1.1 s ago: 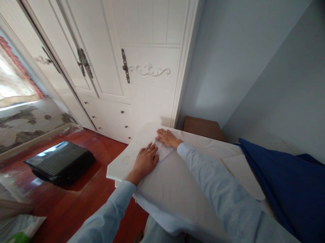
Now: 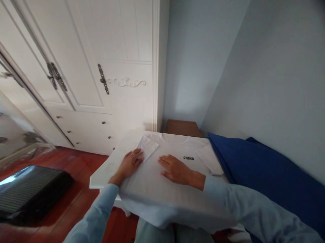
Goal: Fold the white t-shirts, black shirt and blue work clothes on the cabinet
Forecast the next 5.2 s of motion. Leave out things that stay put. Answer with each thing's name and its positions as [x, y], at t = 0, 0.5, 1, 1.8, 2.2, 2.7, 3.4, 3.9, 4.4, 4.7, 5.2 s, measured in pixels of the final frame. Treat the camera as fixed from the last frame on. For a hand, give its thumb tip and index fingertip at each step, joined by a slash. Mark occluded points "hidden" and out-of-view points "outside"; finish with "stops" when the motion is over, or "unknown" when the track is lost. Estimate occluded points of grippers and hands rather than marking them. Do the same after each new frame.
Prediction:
white t-shirt: [175, 182] [175, 182] [175, 182] [175, 193] [179, 217] [184, 211] [180, 158] [175, 157] [175, 158] stops
left hand: [142, 157]/[143, 152] [123, 189]/[124, 183] [130, 206]/[123, 196] [125, 217]/[121, 214] [112, 228]/[112, 200] [101, 220]/[101, 207] [139, 133]/[139, 132] [141, 143]/[139, 144] [148, 136]/[147, 135] [147, 134]/[146, 129] [150, 132]/[148, 131]
right hand: [161, 174]/[156, 162] [207, 229]/[198, 224] [221, 241]/[221, 230] outside/[225, 240] outside outside/[266, 230] [213, 138]/[217, 142] [209, 150]/[209, 147] [203, 140]/[203, 137] [203, 138]/[203, 133] [201, 139]/[202, 135]

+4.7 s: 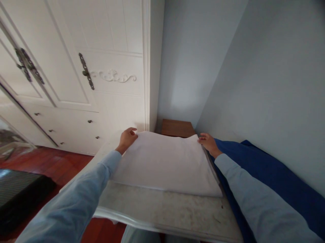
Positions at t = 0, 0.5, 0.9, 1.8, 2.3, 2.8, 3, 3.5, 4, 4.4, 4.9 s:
left hand: [136, 136]/[136, 130] [140, 134]/[137, 133] [133, 135]/[132, 130] [122, 160]/[119, 158] [121, 163]/[122, 160] [117, 166]/[119, 165] [119, 163]/[118, 161] [116, 165]/[117, 159] [141, 150]/[139, 143] [131, 139]/[132, 135] [132, 134]/[134, 132]
right hand: [197, 141]/[198, 135] [196, 142]/[197, 138] [196, 142]/[197, 136] [211, 176]/[212, 165] [212, 182]/[210, 174] [220, 198]/[213, 177] [219, 194]/[213, 176] [219, 191]/[215, 177] [194, 153]/[191, 145] [198, 144]/[195, 141] [199, 140]/[198, 137]

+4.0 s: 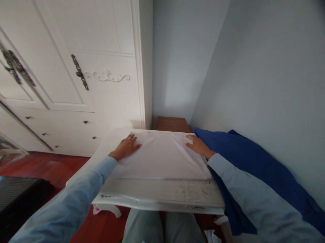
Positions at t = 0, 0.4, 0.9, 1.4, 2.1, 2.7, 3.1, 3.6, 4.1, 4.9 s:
left hand: [139, 144]/[136, 138] [129, 135]/[129, 131] [129, 131]/[131, 129] [137, 131]/[136, 129] [143, 141]/[140, 135] [141, 141]/[139, 135] [141, 141]/[139, 135] [141, 141]/[140, 135] [135, 136]/[135, 134] [128, 162]/[130, 151]
right hand: [186, 143]/[184, 137] [190, 136]/[188, 134] [191, 132]/[190, 130] [185, 135]/[184, 129] [182, 143]/[183, 138] [182, 143]/[183, 138] [183, 143]/[183, 138] [182, 143]/[183, 138] [183, 142]/[183, 138] [187, 170]/[184, 157]

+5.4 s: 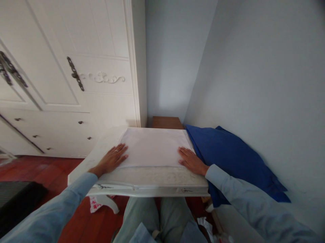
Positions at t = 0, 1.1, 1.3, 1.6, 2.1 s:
left hand: [126, 156]/[127, 147] [100, 159]/[101, 160] [101, 163]/[100, 163] [112, 158]/[109, 158] [124, 159]/[116, 164]
right hand: [179, 161]/[176, 151] [182, 136]/[182, 136] unknown

